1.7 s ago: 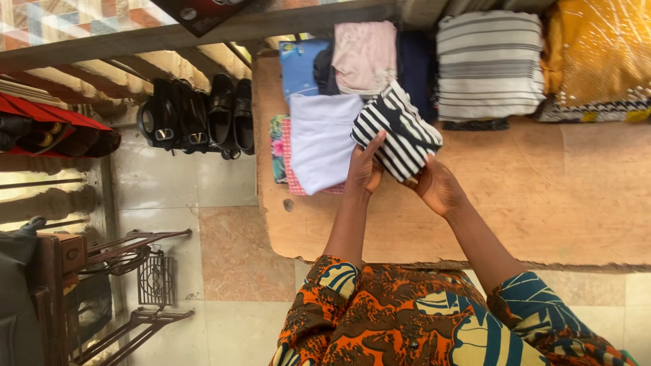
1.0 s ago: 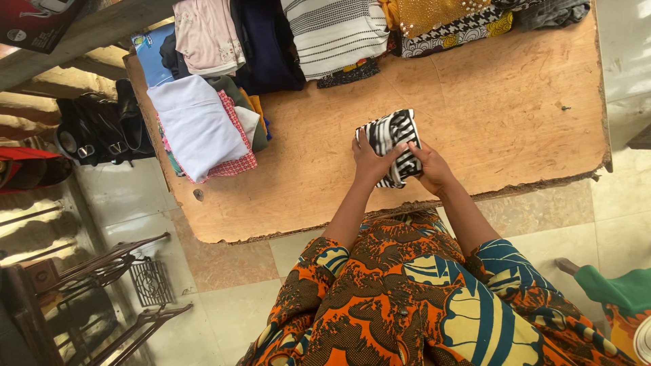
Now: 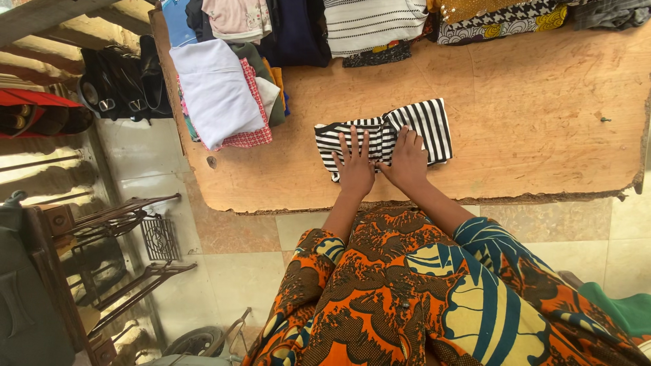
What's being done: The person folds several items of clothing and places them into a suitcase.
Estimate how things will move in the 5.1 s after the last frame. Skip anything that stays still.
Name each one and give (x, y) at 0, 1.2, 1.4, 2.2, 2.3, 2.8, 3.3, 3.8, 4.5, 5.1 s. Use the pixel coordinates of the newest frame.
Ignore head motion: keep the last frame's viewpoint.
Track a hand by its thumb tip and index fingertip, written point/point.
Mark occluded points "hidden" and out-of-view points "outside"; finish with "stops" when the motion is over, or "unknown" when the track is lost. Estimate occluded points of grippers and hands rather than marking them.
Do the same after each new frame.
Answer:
black-and-white striped shirt: (384, 139) (407, 167) (405, 168) (402, 148) (398, 132) (406, 114) (410, 99) (413, 99) (403, 106) (403, 153)
left hand: (369, 161)/(364, 132) (338, 185)/(339, 171) (331, 168)/(329, 164) (308, 104)/(305, 97) (299, 92)/(297, 80) (356, 154)/(329, 132) (336, 118)/(328, 91) (313, 59)/(300, 50) (339, 170)/(342, 159) (332, 241)/(335, 231)
right hand: (381, 164)/(407, 131) (470, 192)/(471, 168) (478, 185)/(477, 174) (504, 88)/(505, 78) (494, 69)/(502, 58) (444, 129)/(456, 101) (426, 117)/(427, 100) (360, 112)/(363, 101) (432, 154)/(437, 129) (477, 218)/(480, 208)

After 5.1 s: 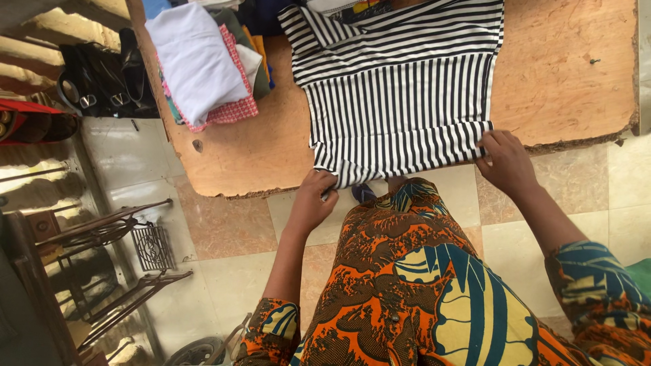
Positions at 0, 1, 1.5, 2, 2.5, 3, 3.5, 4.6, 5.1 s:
black-and-white striped shirt: (399, 94) (387, 74) (391, 58) (382, 49) (389, 40) (387, 29) (388, 50) (394, 89) (395, 97)
left hand: (333, 191)/(336, 181) (315, 78)/(317, 65) (301, 69)/(306, 64) (302, 97)/(306, 75) (285, 23)/(289, 18) (290, 22)/(289, 20) (293, 35)/(297, 8) (310, 113)/(315, 112) (368, 115)/(363, 83)
right hand: (479, 158)/(482, 147) (469, 90)/(473, 80) (349, 58)/(339, 38) (358, 87)/(351, 83) (315, 23)/(322, 3) (341, 41)/(343, 37) outside (480, 110)/(473, 102) (467, 92)/(498, 86)

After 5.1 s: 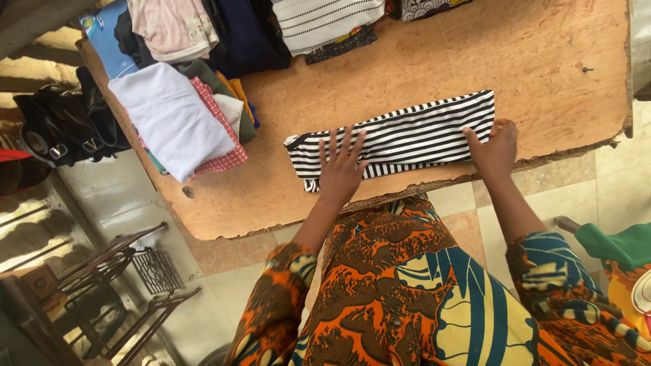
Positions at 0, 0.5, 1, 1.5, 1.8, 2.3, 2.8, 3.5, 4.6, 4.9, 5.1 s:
black-and-white striped shirt: (395, 140) (383, 141) (252, 193) (250, 190) (261, 189) (271, 205) (185, 329) outside outside outside outside
left hand: (368, 162)/(361, 133) (381, 164)/(372, 131) (290, 164)/(305, 151) (287, 175)/(275, 173) (313, 189)/(322, 194) (310, 167)/(317, 174) (251, 220)/(267, 208) (131, 363)/(148, 334) outside outside outside
right hand: (468, 130)/(499, 122) (461, 123)/(475, 116) (309, 175)/(311, 151) (327, 148)/(324, 124) (324, 140)/(327, 120) (327, 142)/(337, 151) (261, 175)/(264, 172) (134, 290)/(156, 293) outside outside outside

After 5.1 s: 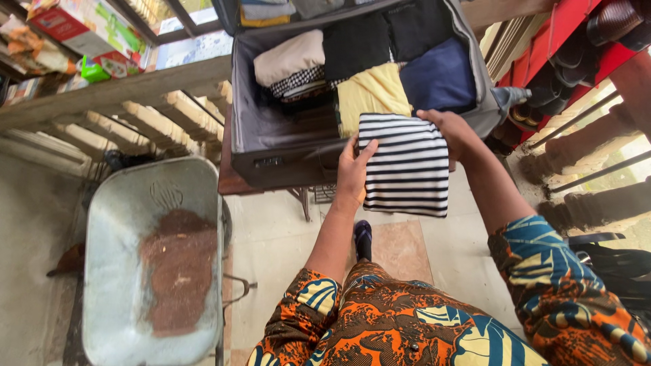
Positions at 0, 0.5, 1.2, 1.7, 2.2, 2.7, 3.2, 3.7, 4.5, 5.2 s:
black-and-white striped shirt: (405, 165) (440, 158) (491, 166) (512, 180) (511, 182) (554, 200) stops
left hand: (374, 142)/(368, 129) (414, 147)/(411, 146) (448, 191)/(440, 167) (449, 197)/(442, 172) (454, 245)/(439, 173) (463, 236)/(440, 157) (578, 264)/(582, 236) outside outside outside
right hand: (422, 137)/(419, 115) (457, 115)/(458, 135) (455, 182)/(457, 161) (456, 191)/(462, 168) (467, 250)/(465, 182) (478, 231)/(490, 169) (590, 254)/(581, 232) outside/(608, 351) outside outside

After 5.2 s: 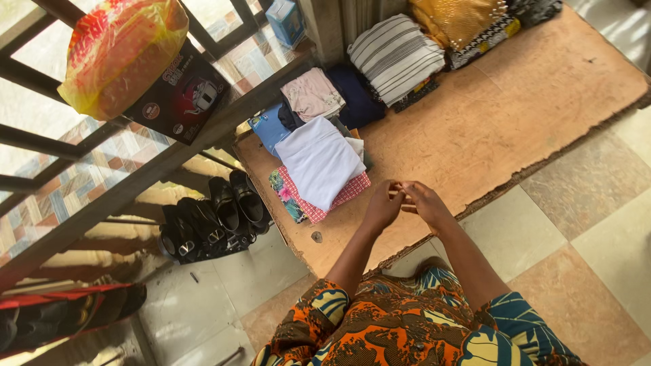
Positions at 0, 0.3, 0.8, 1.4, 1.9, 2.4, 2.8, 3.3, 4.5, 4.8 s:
pink printed shorts: (312, 95) (312, 95) (281, 90) (389, 141) (416, 165) (406, 152) (421, 173) (415, 173) (405, 122) (415, 123)
left hand: (402, 192)/(398, 185) (364, 109)/(351, 93) (309, 89)/(304, 79) (385, 131)/(391, 133) (363, 184)/(367, 186) (395, 191)/(385, 173) (392, 197)/(393, 195) (384, 202)/(379, 196) (358, 135)/(357, 125) (365, 155)/(362, 141)
right hand: (406, 183)/(399, 185) (406, 128)/(403, 127) (408, 108)/(402, 109) (403, 138)/(397, 117) (465, 125)/(458, 119) (465, 146)/(449, 127) (477, 148)/(470, 143) (470, 152)/(466, 143) (453, 97)/(451, 95) (471, 121)/(468, 120)

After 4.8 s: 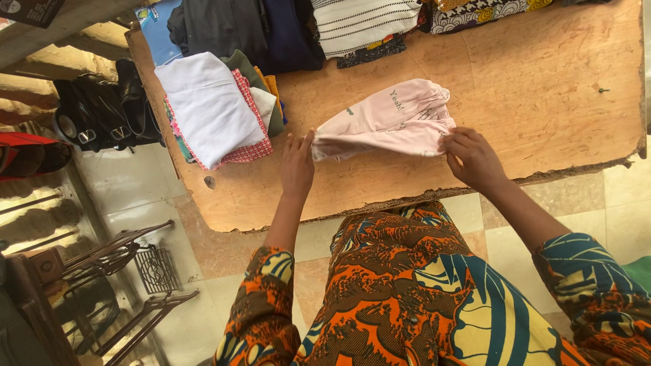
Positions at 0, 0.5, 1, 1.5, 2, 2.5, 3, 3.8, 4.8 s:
pink printed shorts: (387, 122) (386, 126) (384, 168) (382, 168) (378, 150) (379, 129) (381, 124) (384, 135) (376, 129)
left hand: (311, 145)/(312, 128) (330, 154)/(331, 146) (353, 225)/(347, 213) (325, 153)/(325, 149) (306, 99)/(296, 84) (344, 124)/(329, 96) (334, 177)/(326, 164) (333, 189)/(332, 186) (318, 131)/(310, 112)
right hand: (447, 152)/(444, 151) (458, 139)/(451, 136) (457, 187)/(448, 177) (437, 138)/(434, 127) (444, 72)/(451, 63) (407, 107)/(410, 75) (435, 143)/(433, 129) (455, 179)/(454, 175) (435, 104)/(439, 85)

